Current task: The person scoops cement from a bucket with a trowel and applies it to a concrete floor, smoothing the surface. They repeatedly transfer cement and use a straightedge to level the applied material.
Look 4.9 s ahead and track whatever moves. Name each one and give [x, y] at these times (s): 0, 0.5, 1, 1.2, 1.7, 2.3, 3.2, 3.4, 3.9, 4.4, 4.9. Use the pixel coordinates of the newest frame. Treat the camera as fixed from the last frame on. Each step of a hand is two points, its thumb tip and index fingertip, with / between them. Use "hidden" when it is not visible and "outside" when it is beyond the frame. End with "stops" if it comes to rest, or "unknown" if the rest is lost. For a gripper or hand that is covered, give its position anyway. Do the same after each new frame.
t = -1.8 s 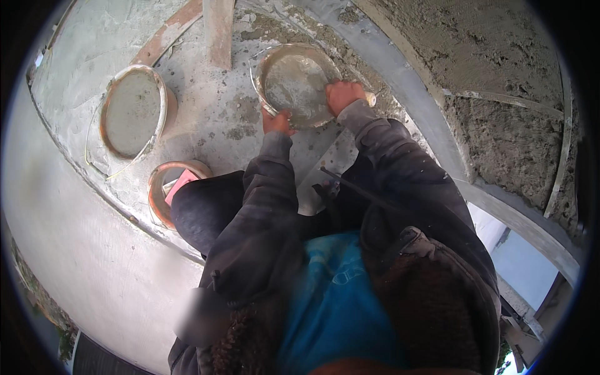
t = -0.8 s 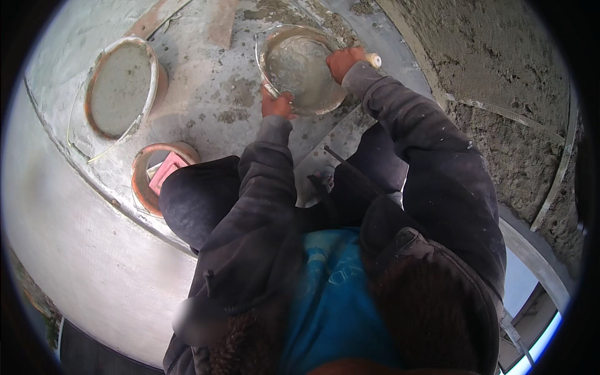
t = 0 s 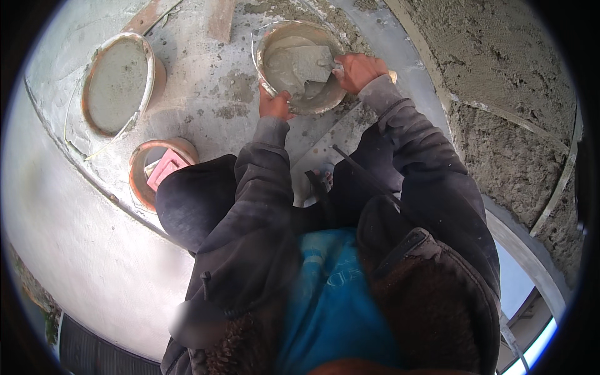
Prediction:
orange bucket of wet cement: [301, 67] [301, 72] [301, 70] [297, 70] [299, 72] [310, 74] [341, 85] [359, 93] [372, 101] [367, 104] [355, 115]
metal trowel with wooden handle: [325, 65] [318, 83] [328, 67] [320, 76] [314, 80] [329, 84] [382, 93] [376, 111] [374, 130] [409, 125] [448, 105]
left hand: [288, 97]/[267, 74] [288, 98]/[268, 75] [286, 93]/[268, 79] [285, 94]/[268, 82] [282, 97]/[261, 77] [286, 102]/[267, 71] [304, 106]/[301, 70] [319, 107]/[321, 70] [335, 114]/[339, 74] [339, 131]/[323, 89] [328, 149]/[307, 107]
right hand: [339, 78]/[341, 74] [330, 87]/[330, 79] [334, 80]/[336, 78] [332, 83]/[333, 79] [328, 87]/[329, 81] [341, 93]/[343, 85] [388, 116]/[391, 111] [383, 126]/[383, 122] [383, 138]/[388, 130] [419, 144]/[425, 136] [465, 114]/[458, 110]

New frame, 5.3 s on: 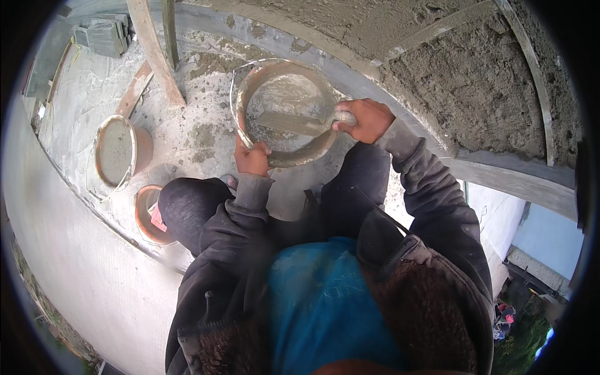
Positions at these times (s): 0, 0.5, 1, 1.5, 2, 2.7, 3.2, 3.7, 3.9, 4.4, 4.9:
orange bucket of wet cement: [286, 112] [271, 110] [260, 115] [294, 103] [296, 120] [298, 106] [283, 116] [348, 76] [352, 71] [310, 123] [375, 73]
metal trowel with wooden handle: [317, 125] [315, 96] outside [320, 107] [378, 76] [338, 102] [495, 13] [385, 84] [413, 83] [490, 30] [417, 85]
left hand: [262, 149]/[242, 117] [252, 146]/[227, 120] [241, 149]/[219, 121] [267, 136]/[249, 103] [269, 148]/[254, 117] [269, 139]/[252, 106] [251, 141]/[239, 109] [294, 131]/[277, 72] [303, 125]/[276, 73] [275, 180]/[253, 129] [329, 147]/[292, 83]
right hand: [338, 115]/[341, 102] [340, 109]/[345, 95] outside [333, 119]/[336, 107] [402, 80]/[403, 70] [357, 119]/[362, 109] [493, 25]/[488, 24] [401, 109]/[406, 94] [435, 109]/[441, 94] [503, 53]/[496, 48] [431, 108]/[433, 88]

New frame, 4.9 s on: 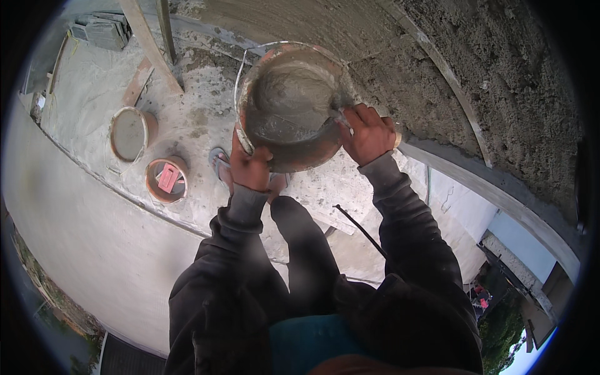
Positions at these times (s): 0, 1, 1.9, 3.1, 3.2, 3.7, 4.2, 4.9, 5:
orange bucket of wet cement: [295, 107] [227, 76] [180, 97] [155, 90] [155, 86] [176, 46] [175, 91] [209, 78] [218, 80]
metal trowel with wooden handle: [330, 109] [260, 82] outside outside outside [223, 47] [247, 35] [244, 77] [253, 73]
left hand: [263, 151]/[248, 115] [199, 130]/[183, 96] [161, 136]/[151, 117] [138, 133]/[130, 114] [135, 132]/[128, 112] [151, 100]/[139, 70] [153, 138]/[141, 115] [174, 132]/[164, 95] [180, 130]/[170, 94]
right hand: [338, 123]/[343, 110] [274, 90]/[279, 76] outside outside outside [242, 59]/[245, 44] [265, 14]/[276, 12] [261, 99]/[263, 80] [277, 98]/[278, 80]

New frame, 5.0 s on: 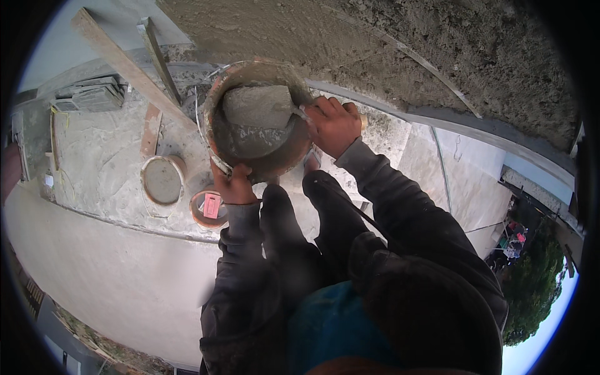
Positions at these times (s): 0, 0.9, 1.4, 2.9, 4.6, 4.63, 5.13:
orange bucket of wet cement: [258, 122] [310, 134] [303, 149] [333, 126] [285, 130] [283, 132] [276, 137]
metal trowel with wooden handle: [284, 109] [395, 86] [354, 66] [352, 123] [318, 120] [316, 124] [350, 85]
left hand: [243, 169]/[220, 143] [297, 176]/[276, 154] [294, 187]/[276, 170] [319, 167]/[301, 145] [280, 164]/[261, 149] [278, 164]/[260, 150] [272, 167]/[256, 156]
right hand: [309, 123]/[306, 110] [415, 101]/[418, 89] [368, 80]/[373, 70] [367, 133]/[367, 123] [340, 125]/[339, 117] [338, 125]/[337, 117] [359, 92]/[358, 79]

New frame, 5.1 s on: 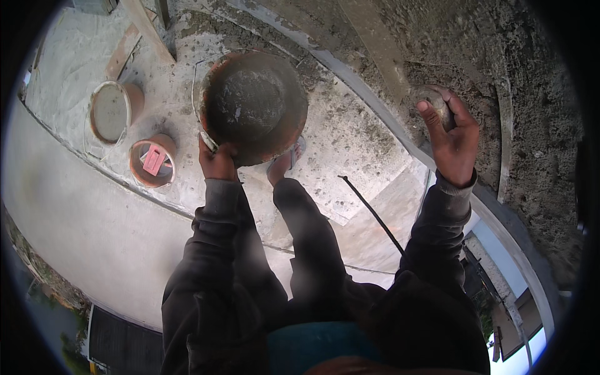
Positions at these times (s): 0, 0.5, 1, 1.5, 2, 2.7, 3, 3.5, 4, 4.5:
orange bucket of wet cement: [254, 108] [240, 91] [203, 75] [201, 36] [219, 45] [246, 67] [255, 71] [268, 75] [282, 81] [283, 81]
metal trowel with wooden handle: [403, 86] [288, 56] outside outside [250, 7] [335, 69] [360, 66] [316, 85] [300, 73] [324, 82]
left hand: [230, 147]/[215, 123] [220, 128]/[206, 104] [189, 103]/[178, 87] [186, 60]/[182, 51] [198, 67]/[191, 55] [221, 88]/[216, 69] [229, 90]/[225, 71] [240, 92]/[235, 66] [256, 92]/[254, 69] [259, 89]/[258, 67]
right hand: [412, 102]/[418, 84] [307, 74]/[317, 59] [186, 3]/outside [212, 3]/[218, 7] [236, 18]/[253, 17] [336, 80]/[341, 74] [368, 83]/[376, 73] [337, 101]/[338, 90] [317, 91]/[311, 77] [333, 96]/[332, 88]

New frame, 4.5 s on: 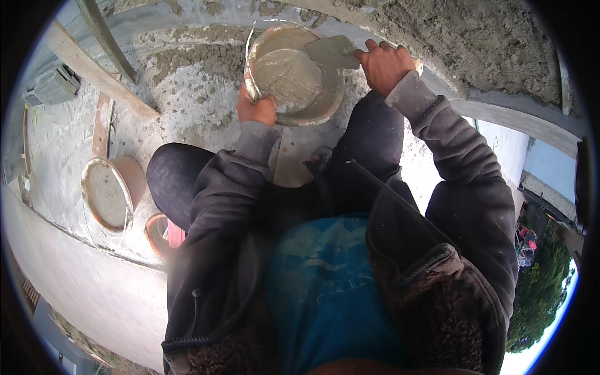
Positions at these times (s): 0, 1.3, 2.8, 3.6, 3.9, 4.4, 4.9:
orange bucket of wet cement: [294, 75] [304, 73] [281, 82] [276, 84] [272, 87] [278, 82] [276, 83]
metal trowel with wooden handle: [346, 53] [355, 77] [346, 25] [367, 53] outside [329, 12] [402, 18]
left hand: [269, 97]/[255, 71] [275, 100]/[262, 68] [255, 116]/[237, 89] [253, 114]/[231, 91] [253, 119]/[229, 94] [254, 114]/[231, 89] [254, 112]/[233, 87]
right hand: [365, 66]/[359, 57] [378, 88]/[379, 72] [367, 34]/[374, 23] [403, 58]/[403, 42] [394, 8]/[395, 1] [349, 20]/[359, 10] [424, 32]/[432, 25]

